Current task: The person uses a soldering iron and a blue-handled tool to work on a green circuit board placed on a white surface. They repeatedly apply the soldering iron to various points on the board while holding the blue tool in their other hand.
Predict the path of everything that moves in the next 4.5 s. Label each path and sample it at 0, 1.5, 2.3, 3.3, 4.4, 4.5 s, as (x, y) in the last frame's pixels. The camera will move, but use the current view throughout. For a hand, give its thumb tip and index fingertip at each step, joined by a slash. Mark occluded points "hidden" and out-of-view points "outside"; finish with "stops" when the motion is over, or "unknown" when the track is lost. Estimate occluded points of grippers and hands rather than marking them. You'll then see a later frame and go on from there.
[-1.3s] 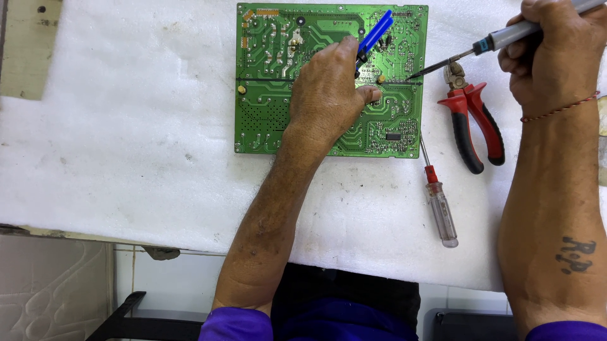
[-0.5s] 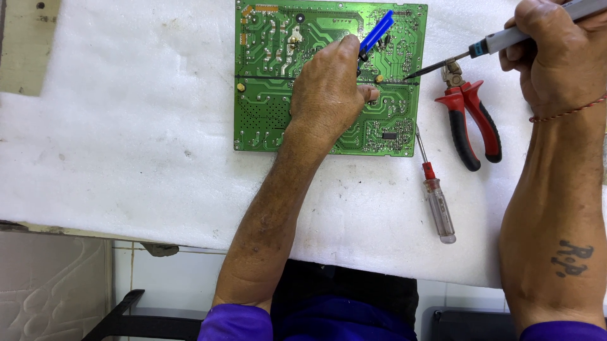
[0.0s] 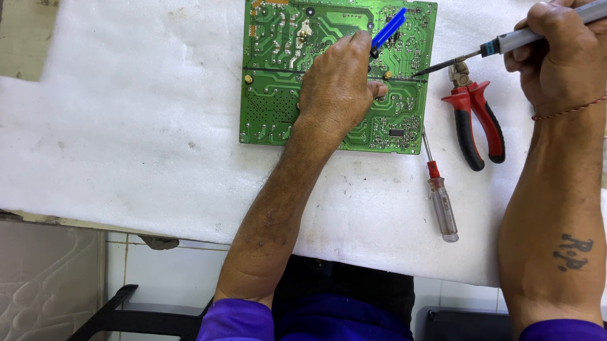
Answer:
grey soldering iron: (518, 39) (524, 63) (510, 12) (517, 34) stops
blue and silver desoldering pump: (372, 49) (377, 49) (376, 49) hidden (420, 12) (424, 12)
left hand: (390, 91)/(367, 52) (391, 91)/(371, 49) (389, 93)/(370, 55) outside/(435, 6) (455, 10)/outside (459, 10)/outside
right hand: (537, 12)/(544, 24) (543, 41)/(546, 60) outside/(522, 13) (529, 10)/(532, 28) (532, 19)/(534, 32) (531, 18)/(530, 31)

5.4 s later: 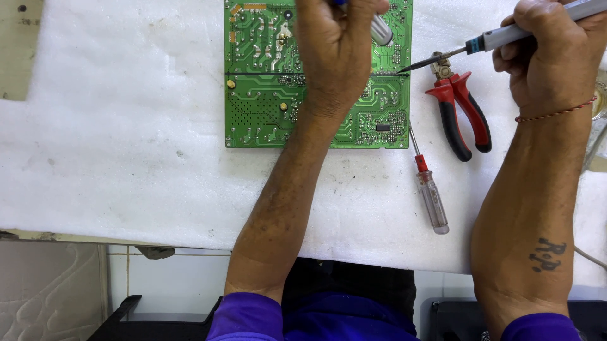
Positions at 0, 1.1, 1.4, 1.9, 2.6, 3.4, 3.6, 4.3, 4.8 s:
grey soldering iron: (505, 35) (487, 54) (496, 43) (499, 43) (510, 37) (492, 76) (491, 76) (492, 79) (490, 81)
left hand: outside outside/(381, 10) outside/(385, 6) outside/(380, 13) outside/(376, 12) outside/(383, 2) outside outside outside/(376, 8)
right hand: (524, 13)/(529, 33) (488, 27)/(498, 39) (509, 15)/(512, 32) (513, 19)/(517, 33) (526, 13)/(525, 32) (509, 53)/(516, 72) (506, 55)/(513, 75) (498, 57)/(505, 72) (489, 70)/(494, 70)

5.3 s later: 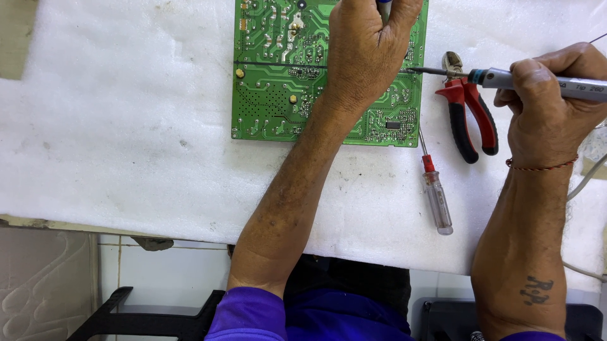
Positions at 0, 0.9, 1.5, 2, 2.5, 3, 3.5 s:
grey soldering iron: (510, 81) (503, 81) (508, 85) (502, 92) (502, 95) (497, 99) (500, 90)
left hand: outside/(393, 8) outside/(397, 6) outside/(400, 6) outside outside/(399, 0) outside outside
right hand: (524, 64)/(534, 80) (501, 70)/(508, 80) (519, 73)/(533, 83) (505, 80)/(511, 82) (494, 88)/(501, 82) (480, 87)/(493, 87) (498, 81)/(498, 77)

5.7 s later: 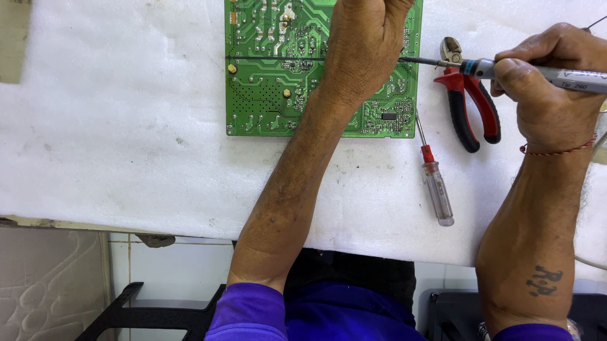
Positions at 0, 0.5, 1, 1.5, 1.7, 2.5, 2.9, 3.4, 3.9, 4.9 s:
grey soldering iron: (503, 71) (502, 71) (502, 71) (543, 57) (539, 60) (509, 71) (505, 71) (505, 71) (501, 76) (497, 78)
blue and silver desoldering pump: hidden hidden hidden (396, 2) (397, 0) (379, 2) (379, 1) (380, 2) (387, 7) (382, 7)
right hand: (503, 68)/(508, 62) (503, 68)/(508, 59) (502, 68)/(505, 60) (555, 54)/(549, 52) (554, 57)/(550, 54) (518, 66)/(527, 61) (510, 65)/(519, 63) (511, 67)/(521, 63) (494, 71)/(506, 66) (489, 73)/(502, 70)

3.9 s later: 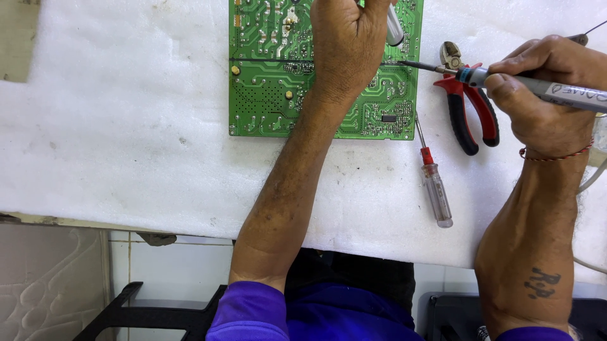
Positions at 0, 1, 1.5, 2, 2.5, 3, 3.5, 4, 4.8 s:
grey soldering iron: (499, 81) (495, 84) (497, 83) (503, 69) (500, 73) (500, 73) (499, 74) (499, 74) (511, 73)
blue and silver desoldering pump: (387, 14) (383, 14) (375, 19) (366, 25) (357, 32) (392, 14) (381, 6) (384, 8) (361, 0)
right hand: (492, 77)/(504, 71) (487, 79)/(500, 76) (491, 76)/(503, 74) (505, 57)/(518, 69) (500, 62)/(511, 71) (500, 63)/(505, 69) (502, 66)/(507, 66) (501, 67)/(504, 65) (521, 64)/(532, 66)

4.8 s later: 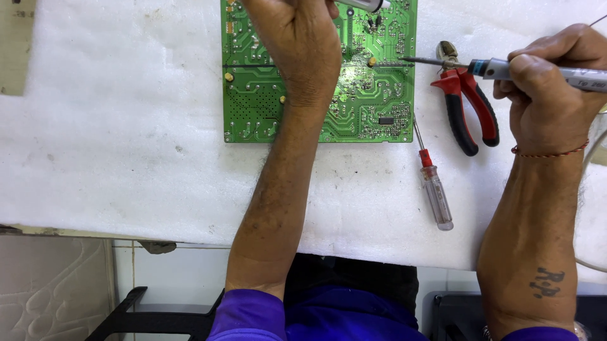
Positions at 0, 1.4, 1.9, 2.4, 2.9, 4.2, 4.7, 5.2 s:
grey soldering iron: (511, 71) (496, 81) (492, 81) (495, 80) (495, 83) (497, 76) stops
blue and silver desoldering pump: (355, 2) (374, 10) (376, 10) (374, 11) stops
right hand: (521, 62)/(533, 63) (494, 72)/(504, 71) (490, 69)/(500, 69) (493, 68)/(503, 68) (485, 76)/(499, 72) (497, 71)/(505, 69) stops

